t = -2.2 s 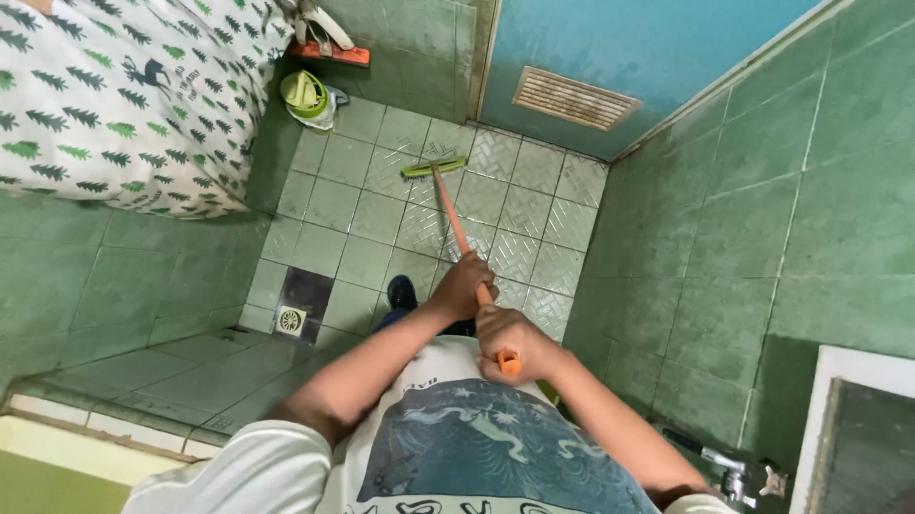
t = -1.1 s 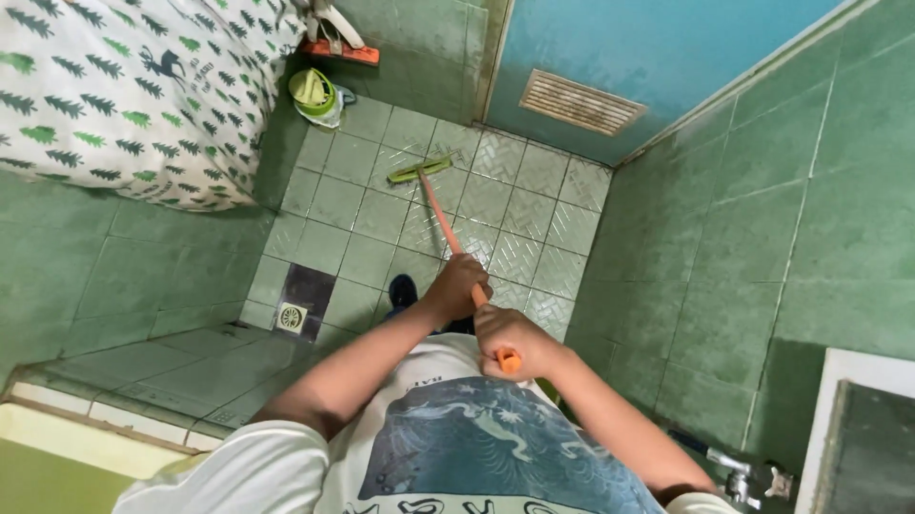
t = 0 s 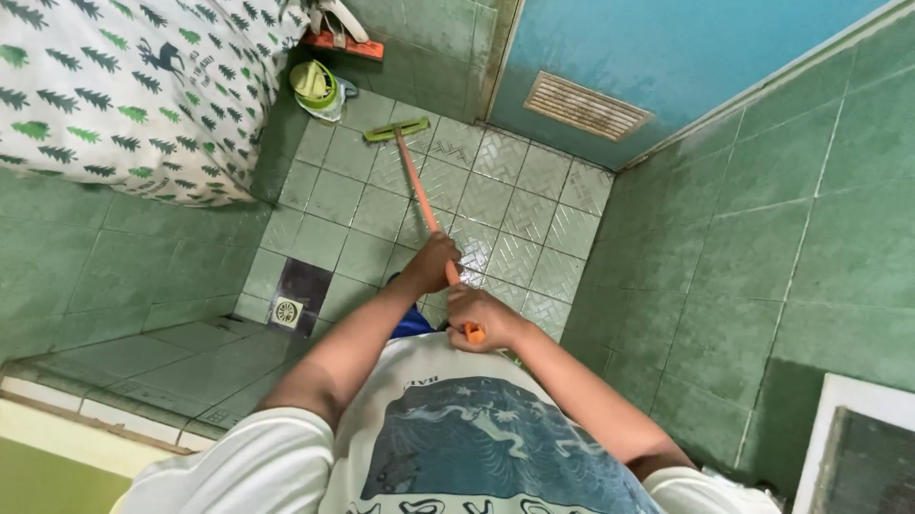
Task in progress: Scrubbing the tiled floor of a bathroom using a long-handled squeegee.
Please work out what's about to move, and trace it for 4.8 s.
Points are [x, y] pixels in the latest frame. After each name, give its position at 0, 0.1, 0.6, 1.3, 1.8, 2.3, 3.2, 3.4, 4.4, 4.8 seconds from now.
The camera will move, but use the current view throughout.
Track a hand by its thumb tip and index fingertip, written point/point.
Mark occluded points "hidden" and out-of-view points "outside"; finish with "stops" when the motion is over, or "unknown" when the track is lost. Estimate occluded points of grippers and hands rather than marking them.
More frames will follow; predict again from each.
long orange-handled squeegee with green head: [426, 208] [425, 207] [419, 207] [408, 208] [417, 219] [412, 216] [401, 205] [388, 188] [360, 172] [361, 162]
left hand: [462, 269]/[451, 272] [462, 264]/[449, 268] [458, 266]/[449, 269] [441, 263]/[436, 266] [461, 274]/[453, 277] [451, 277]/[446, 277] [461, 272]/[443, 271] [442, 253]/[425, 253] [425, 244]/[406, 246] [424, 224]/[408, 231]
right hand: [440, 330]/[470, 332] [439, 328]/[467, 330] [439, 333]/[466, 332] [428, 329]/[448, 328] [449, 339]/[480, 338] [436, 343]/[463, 338] [433, 325]/[464, 328] [401, 309]/[432, 309] [374, 289]/[408, 292] [372, 272]/[402, 276]

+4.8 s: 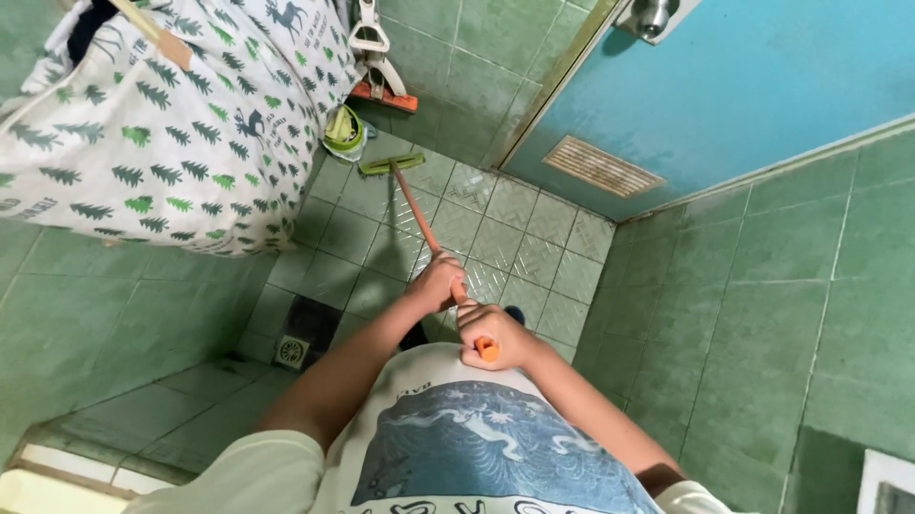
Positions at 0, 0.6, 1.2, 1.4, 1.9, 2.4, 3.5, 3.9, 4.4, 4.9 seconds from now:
long orange-handled squeegee with green head: [426, 230] [466, 227] [526, 224] [508, 215] [524, 196] [509, 161] [542, 135] [540, 148] [569, 145] [555, 161]
left hand: [470, 284]/[454, 291] [516, 276]/[495, 281] [560, 249]/[559, 255] [537, 245]/[533, 249] [560, 239]/[557, 236] [547, 203]/[544, 208] [564, 157]/[558, 154] [582, 168]/[572, 177] [597, 158]/[593, 170] [590, 178]/[582, 183]
right hand: [454, 348]/[481, 352] [534, 328]/[560, 330] [629, 287]/[641, 292] [602, 284]/[616, 284] [636, 253]/[659, 250] [617, 202]/[642, 203] [630, 161]/[648, 155] [651, 191]/[663, 179] [674, 181]/[691, 161] [665, 201]/[675, 187]

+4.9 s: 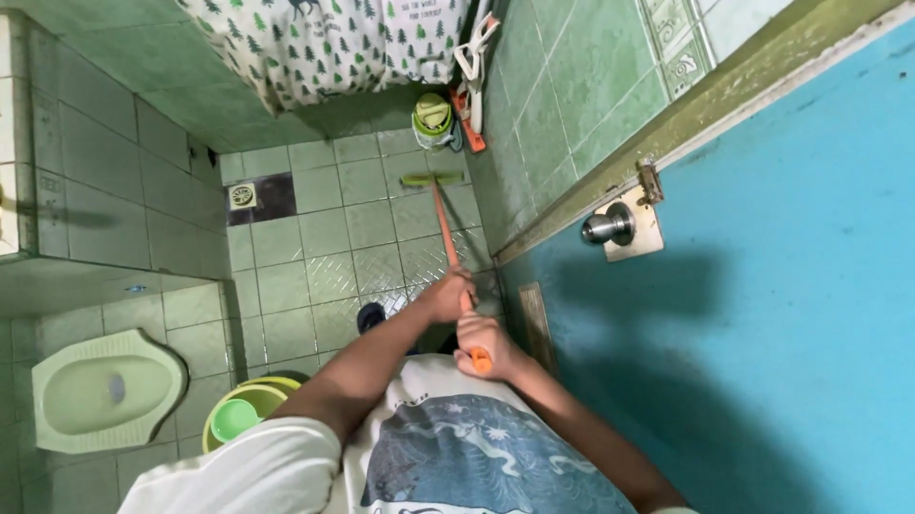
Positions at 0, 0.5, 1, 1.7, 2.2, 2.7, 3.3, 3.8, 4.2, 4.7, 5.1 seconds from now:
long orange-handled squeegee with green head: [449, 246] [435, 245] [403, 227] [379, 234] [368, 221] [360, 232] [350, 241] [342, 237] [334, 209] [334, 218] [329, 210]
left hand: [480, 303]/[473, 301] [462, 299]/[455, 302] [427, 294]/[418, 291] [406, 302]/[394, 295] [374, 284]/[384, 280] [378, 296]/[390, 287] [377, 300]/[378, 298] [376, 299]/[377, 296] [347, 269]/[349, 266] [361, 275]/[360, 275] [353, 272]/[354, 270]
right hand: [449, 349]/[477, 355] [424, 346]/[456, 354] [375, 334]/[402, 342] [333, 333]/[366, 346] [325, 321]/[350, 330] [327, 329]/[356, 340] [324, 341]/[357, 350] [318, 340]/[352, 347] [308, 313]/[333, 316] [320, 322]/[346, 324] [315, 314]/[339, 315]

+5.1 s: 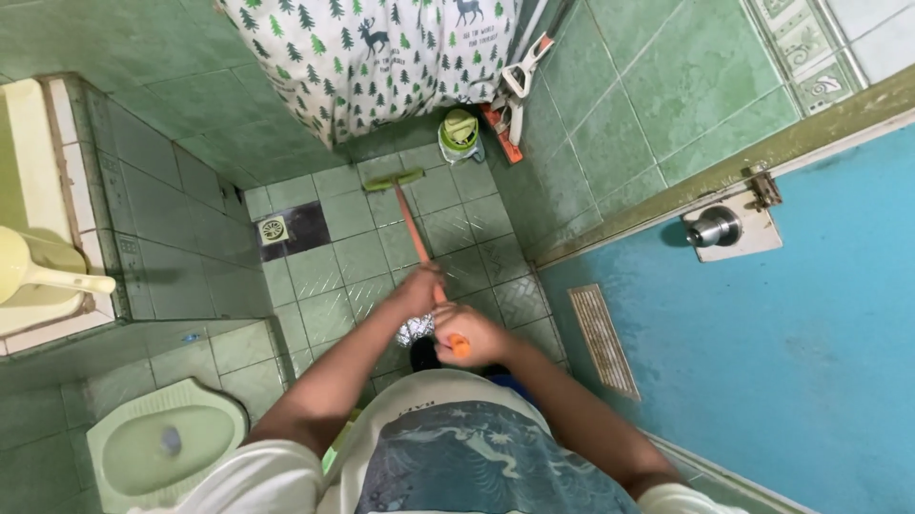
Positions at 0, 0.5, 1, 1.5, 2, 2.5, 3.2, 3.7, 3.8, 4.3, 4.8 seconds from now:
long orange-handled squeegee with green head: [417, 243] [401, 234] [410, 244] [417, 261] [410, 248] [425, 244] [452, 235] [479, 246] [479, 239] [492, 238] [473, 238]
left hand: [435, 298]/[435, 297] [419, 287]/[417, 284] [424, 290]/[429, 293] [445, 318]/[446, 316] [425, 303]/[424, 299] [444, 299]/[447, 297] [475, 292]/[469, 288] [506, 303]/[496, 297] [502, 295]/[497, 289] [513, 292]/[509, 287] [482, 302]/[490, 288]
right hand: [433, 347]/[458, 345] [409, 335]/[430, 331] [425, 343]/[447, 339] [442, 380]/[468, 375] [421, 356]/[441, 352] [440, 353]/[465, 350] [471, 340]/[493, 338] [512, 353]/[538, 350] [511, 337]/[534, 335] [531, 338]/[554, 334] [522, 348]/[538, 341]

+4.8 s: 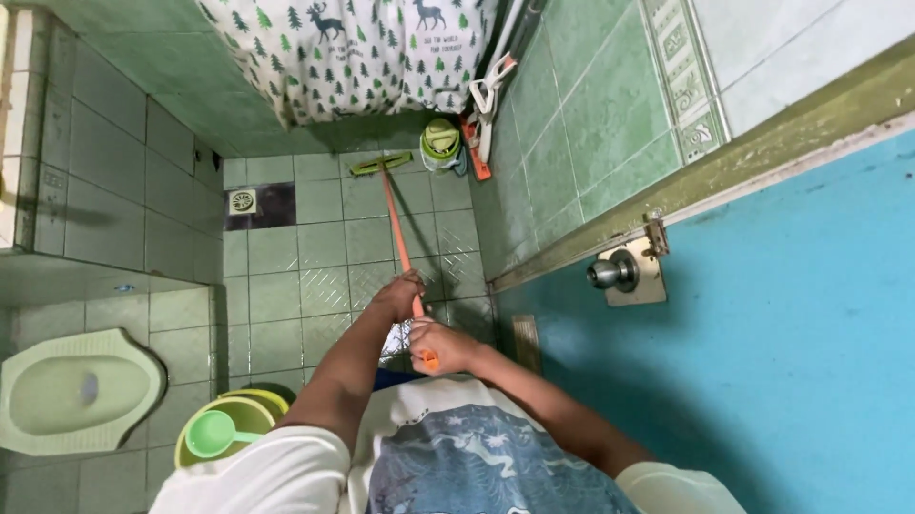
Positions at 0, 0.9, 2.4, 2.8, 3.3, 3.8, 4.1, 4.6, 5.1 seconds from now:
long orange-handled squeegee with green head: [400, 243] [388, 245] [288, 245] [274, 227] [268, 240] [269, 238] [271, 234] [275, 249] [283, 232]
left hand: [408, 311]/[420, 299] [422, 307]/[418, 295] [337, 295]/[331, 301] [303, 286]/[321, 274] [311, 288]/[325, 289] [315, 286]/[321, 287] [319, 298]/[327, 272] [322, 303]/[329, 303] [316, 294]/[326, 278]
right hand: [410, 361]/[428, 357] [398, 349]/[427, 347] [281, 347]/[313, 346] [258, 335]/[288, 329] [267, 343]/[292, 339] [263, 336]/[292, 333] [262, 335]/[291, 333] [271, 356]/[304, 349] [270, 336]/[297, 332]

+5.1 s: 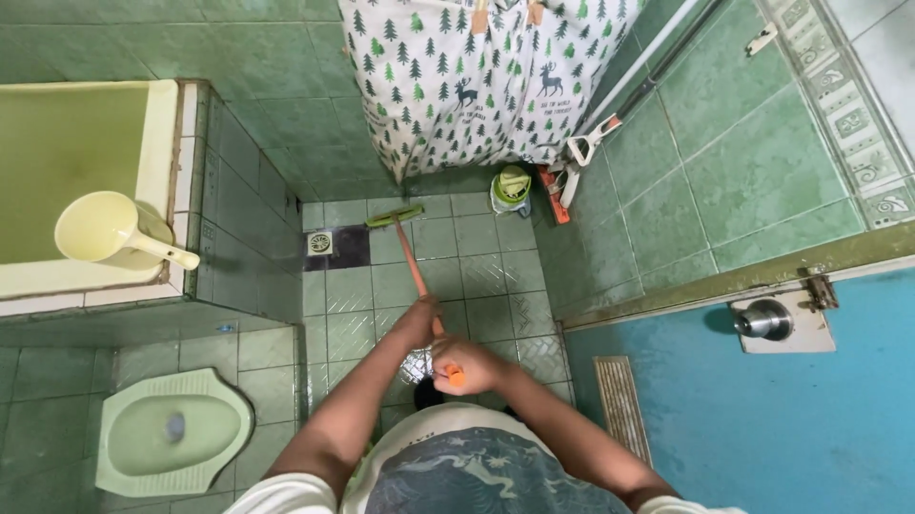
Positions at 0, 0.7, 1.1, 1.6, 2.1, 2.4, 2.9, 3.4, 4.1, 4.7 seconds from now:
long orange-handled squeegee with green head: [419, 278] [432, 277] [458, 296] [467, 300] [462, 276] [482, 310] [472, 287] [466, 282] [456, 281] [462, 292]
left hand: [434, 335]/[442, 320] [448, 326]/[452, 327] [474, 333]/[485, 340] [485, 357]/[483, 355] [471, 336]/[477, 332] [498, 362]/[491, 369] [486, 320]/[489, 324] [473, 349]/[470, 331] [463, 345]/[467, 328] [478, 349]/[483, 340]
right hand: [430, 380]/[455, 375] [436, 379]/[458, 378] [463, 402]/[489, 403] [467, 417]/[496, 416] [453, 379]/[474, 379] [475, 428]/[503, 426] [461, 395]/[480, 396] [451, 396]/[471, 396] [453, 390]/[473, 390] [466, 395]/[489, 397]

